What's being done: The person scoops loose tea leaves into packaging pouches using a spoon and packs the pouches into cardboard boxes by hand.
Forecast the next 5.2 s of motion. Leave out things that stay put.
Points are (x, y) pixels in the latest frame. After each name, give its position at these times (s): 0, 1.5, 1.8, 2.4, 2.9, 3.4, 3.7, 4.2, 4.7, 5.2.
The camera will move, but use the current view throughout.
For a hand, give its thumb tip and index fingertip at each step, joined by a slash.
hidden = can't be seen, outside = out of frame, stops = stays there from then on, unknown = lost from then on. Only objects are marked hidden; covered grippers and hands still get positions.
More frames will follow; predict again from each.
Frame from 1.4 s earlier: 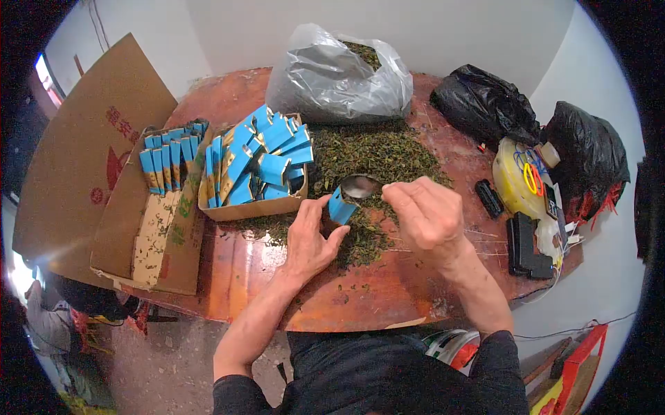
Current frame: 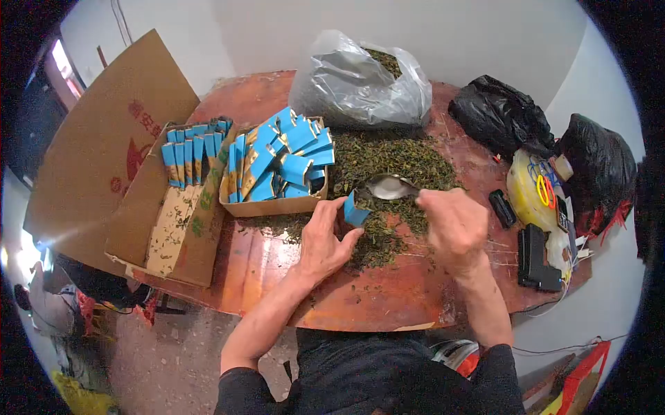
metal spoon: (393, 188) (405, 217) stops
blue and gold tea pouch: (351, 214) (168, 163) (190, 163) (202, 161) stops
blue and gold tea pouch: (258, 169) (258, 169) (258, 169) (258, 169) (258, 169) (258, 169) (258, 169) (258, 169) (271, 165) (272, 165)
left hand: (359, 231)/(344, 200) (182, 175)/(170, 162) (199, 180)/(185, 170) (208, 173)/(194, 165) (208, 176)/(193, 164) (201, 170)/(188, 153) (234, 171)/(220, 148) (269, 179)/(253, 153) (273, 183)/(259, 159) (273, 183)/(260, 162)
right hand: (423, 206)/(424, 193) (431, 219)/(432, 216) (431, 220)/(432, 218) (430, 220)/(431, 218) stops

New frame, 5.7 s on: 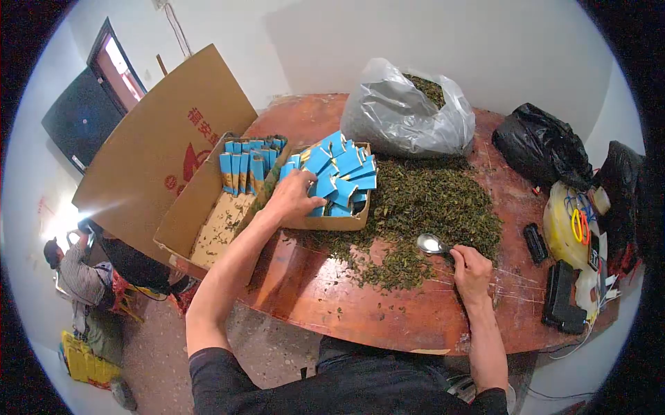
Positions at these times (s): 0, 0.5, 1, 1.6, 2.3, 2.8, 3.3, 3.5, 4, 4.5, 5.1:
metal spoon: (433, 245) (433, 245) (432, 244) (404, 265) (413, 229) (410, 230) (411, 230) (413, 230) (414, 229) (417, 226) (417, 223)
blue and gold tea pouch: (322, 187) (323, 182) (314, 167) (347, 238) (370, 243) stops
left hand: (322, 203)/(312, 180) (325, 197)/(312, 174) (322, 180)/(305, 160) (357, 254)/(343, 230) (379, 257)/(365, 235) stops
right hand: (455, 251)/(457, 249) (455, 251)/(457, 250) (453, 253)/(456, 248) (433, 261)/(432, 262) (428, 222)/(431, 224) (426, 227)/(429, 226) (428, 229)/(430, 226) (430, 229)/(432, 226) (433, 229)/(434, 227) (437, 229)/(439, 227) (441, 226)/(443, 224)

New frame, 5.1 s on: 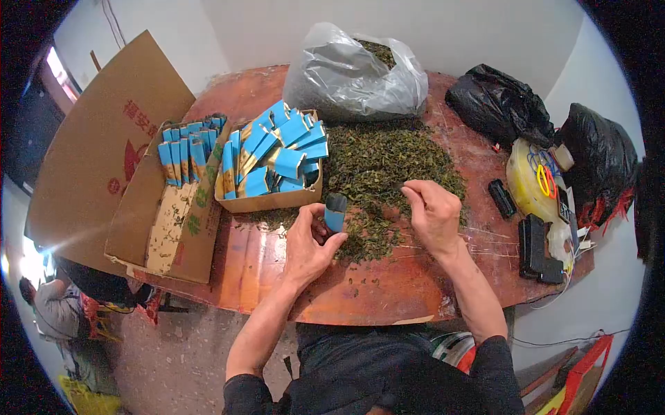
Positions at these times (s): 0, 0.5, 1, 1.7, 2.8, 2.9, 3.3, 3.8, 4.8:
metal spoon: (380, 188) (373, 188) (366, 191) (363, 185) (365, 183) (361, 185) (387, 184) (393, 208) (372, 193)
right hand: (407, 189)/(409, 186) (408, 192)/(410, 189) (400, 193)/(401, 188) (403, 194)/(396, 185) (403, 196)/(399, 184) (398, 202)/(392, 191) (415, 190)/(420, 187) (410, 204)/(418, 207) (388, 190)/(392, 190)

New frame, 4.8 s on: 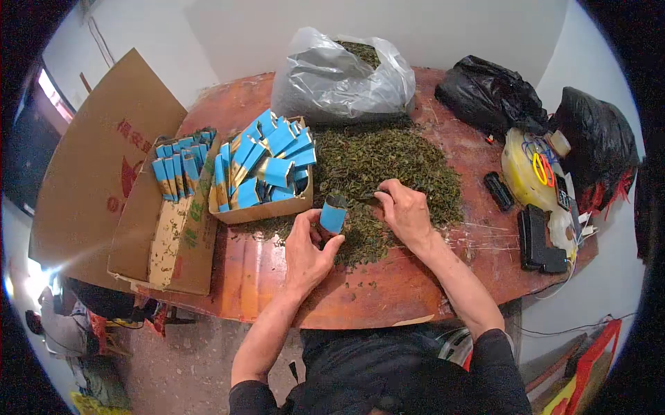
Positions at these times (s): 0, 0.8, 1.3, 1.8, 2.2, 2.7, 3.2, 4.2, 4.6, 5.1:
metal spoon: (363, 196) (364, 194) (368, 188) (370, 188) (362, 191) (357, 193) (356, 192) (348, 198) stops
right hand: (378, 192)/(383, 192) (383, 192)/(386, 191) (391, 187)/(393, 187) (402, 181)/(404, 180) (398, 186)/(398, 184) (387, 196)/(386, 189) (391, 201)/(385, 190) (384, 216)/(378, 201) (382, 225)/(375, 208) (391, 218)/(384, 206)

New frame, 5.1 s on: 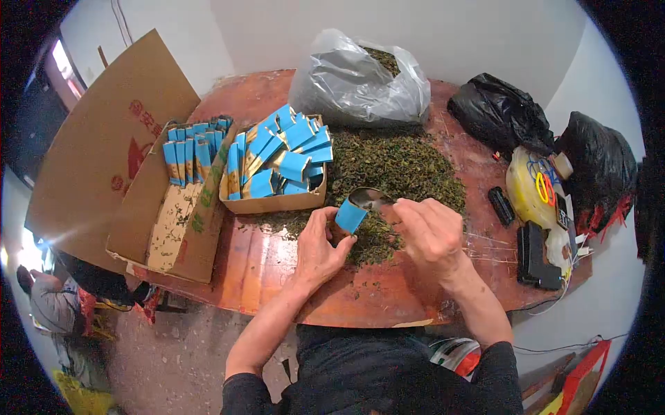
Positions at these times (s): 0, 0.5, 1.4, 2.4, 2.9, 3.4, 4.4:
metal spoon: (370, 198) (385, 194) (390, 213) stops
blue and gold tea pouch: (348, 219) (344, 219) (333, 222) (204, 190) (168, 166) (187, 163) (193, 163)
left hand: (351, 238)/(336, 212) (350, 237)/(333, 212) (338, 237)/(322, 213) (231, 212)/(206, 189) (178, 180)/(163, 169) (195, 174)/(180, 167) (200, 176)/(185, 166)
right hand: (405, 219)/(401, 207) (421, 208)/(418, 200) (416, 216)/(416, 212) stops

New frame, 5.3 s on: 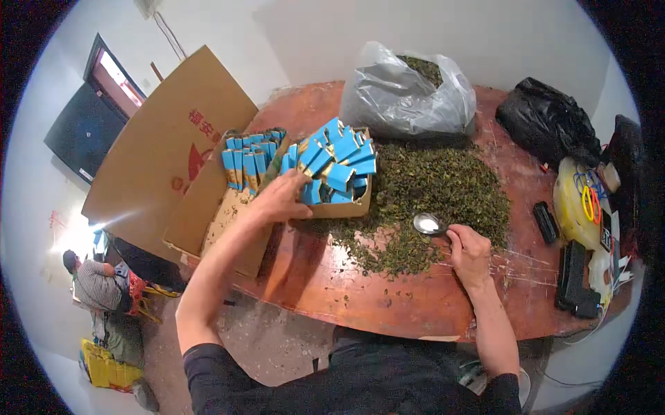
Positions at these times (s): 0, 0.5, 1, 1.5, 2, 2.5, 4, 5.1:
metal spoon: (429, 225) (428, 225) (429, 224) (429, 224) (429, 224) (427, 224) (401, 208) (418, 207)
blue and gold tea pouch: (312, 192) (309, 192) (312, 192) (316, 190) (310, 184) (311, 177) (367, 228) (380, 222)
left hand: (307, 215)/(309, 180) (310, 211)/(304, 179) (317, 210)/(303, 180) (321, 211)/(309, 177) (322, 201)/(305, 170) (323, 190)/(305, 169) (380, 242)/(369, 214) (385, 240)/(377, 208)
right hand: (453, 232)/(453, 229) (451, 232)/(452, 229) (451, 231)/(452, 229) (451, 233)/(451, 230) (451, 232)/(451, 230) (449, 233)/(451, 230) (417, 206)/(422, 206) (436, 202)/(438, 202)

